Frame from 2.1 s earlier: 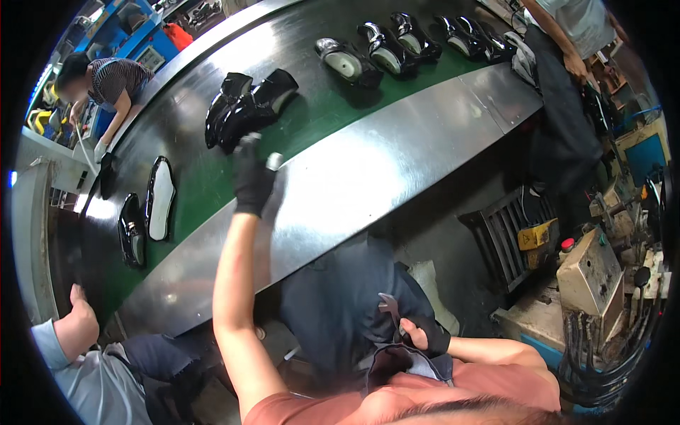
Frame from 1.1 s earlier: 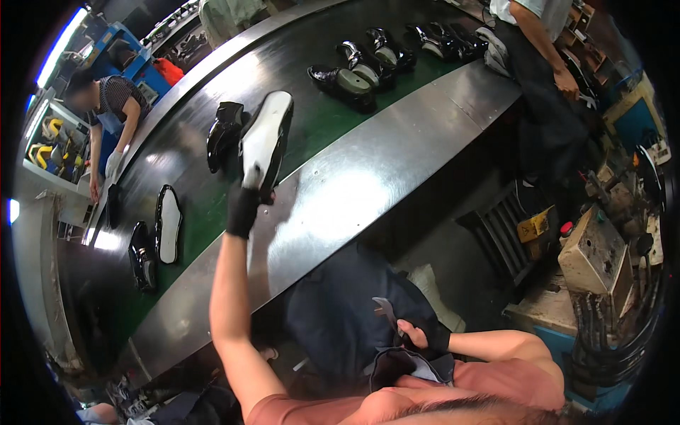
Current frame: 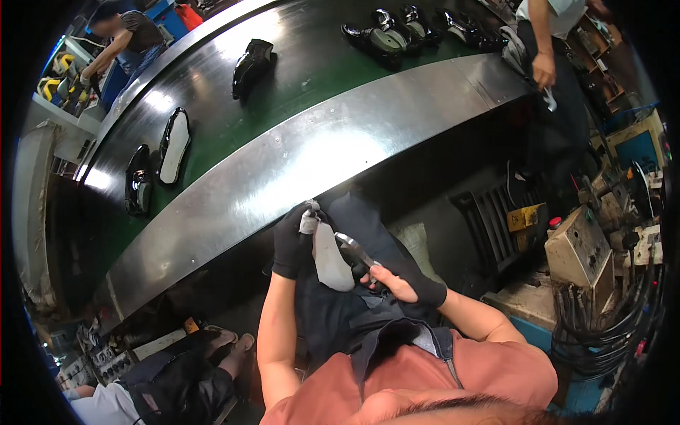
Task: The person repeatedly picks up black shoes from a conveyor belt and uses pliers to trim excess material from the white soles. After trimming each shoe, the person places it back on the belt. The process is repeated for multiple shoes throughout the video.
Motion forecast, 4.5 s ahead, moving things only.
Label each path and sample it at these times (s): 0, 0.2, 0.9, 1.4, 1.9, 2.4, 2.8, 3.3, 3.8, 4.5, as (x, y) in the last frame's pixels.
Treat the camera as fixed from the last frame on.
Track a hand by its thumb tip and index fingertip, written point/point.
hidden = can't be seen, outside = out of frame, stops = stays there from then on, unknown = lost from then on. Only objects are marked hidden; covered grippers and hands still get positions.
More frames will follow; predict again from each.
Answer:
black patent shoe with white sole: (331, 253) (333, 250) (330, 252) (326, 265) (338, 281) (338, 261) (336, 258) (336, 265) (336, 271) (337, 266)
metal pliers: (361, 258) (349, 260) (347, 257) (357, 298) (365, 308) (356, 244) (353, 252) (344, 267) (343, 271) (353, 295)
left hand: (313, 216)/(315, 206) (289, 212)/(326, 205) (302, 222)/(327, 218) (274, 268)/(319, 255) (297, 271)/(327, 252) (340, 269)/(320, 253) (320, 250)/(338, 239) (325, 251)/(304, 238) (344, 282)/(313, 261) (349, 310)/(323, 289)
right hand: (372, 269)/(364, 278) (357, 252)/(338, 268) (352, 255)/(342, 271) (355, 299)/(347, 294) (369, 310)/(370, 305) (358, 245)/(368, 258) (363, 256)/(378, 248) (363, 274)/(389, 255) (354, 279)/(368, 273) (361, 300)/(377, 295)

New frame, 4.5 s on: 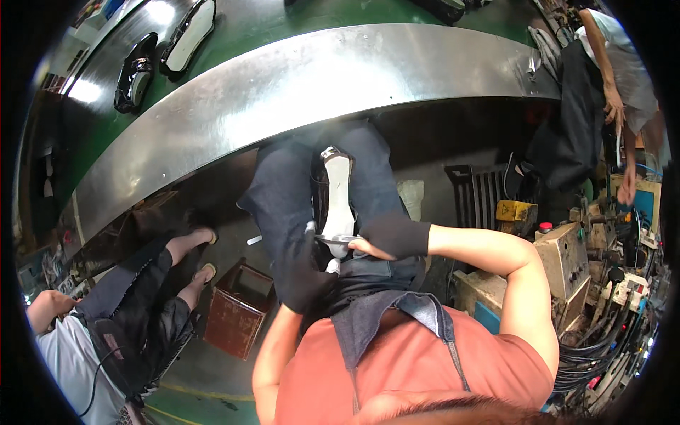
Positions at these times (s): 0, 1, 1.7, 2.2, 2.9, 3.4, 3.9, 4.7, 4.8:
black patent shoe with white sole: (336, 204) (334, 203) (337, 205) (329, 189) (336, 179) (331, 182) (339, 184) (340, 178) (343, 179)
metal pliers: (344, 241) (365, 253) (376, 241) (373, 227) (356, 200) (341, 245) (353, 200) (348, 219) (326, 267)
left hand: (337, 257)/(311, 228) (328, 238)/(326, 231) (347, 253)/(327, 228) (327, 213)/(310, 193) (322, 193)/(306, 176) (302, 185)/(330, 179) (307, 178)/(336, 183) (339, 184)/(319, 166) (349, 197)/(333, 174)
right hand: (353, 249)/(369, 246) (372, 260)/(391, 255) (387, 251)/(401, 253) (388, 242)/(395, 245) (368, 206)/(387, 201) (359, 246)/(366, 233) (367, 216)/(383, 208) (368, 230)/(384, 220) (359, 240)/(375, 222)

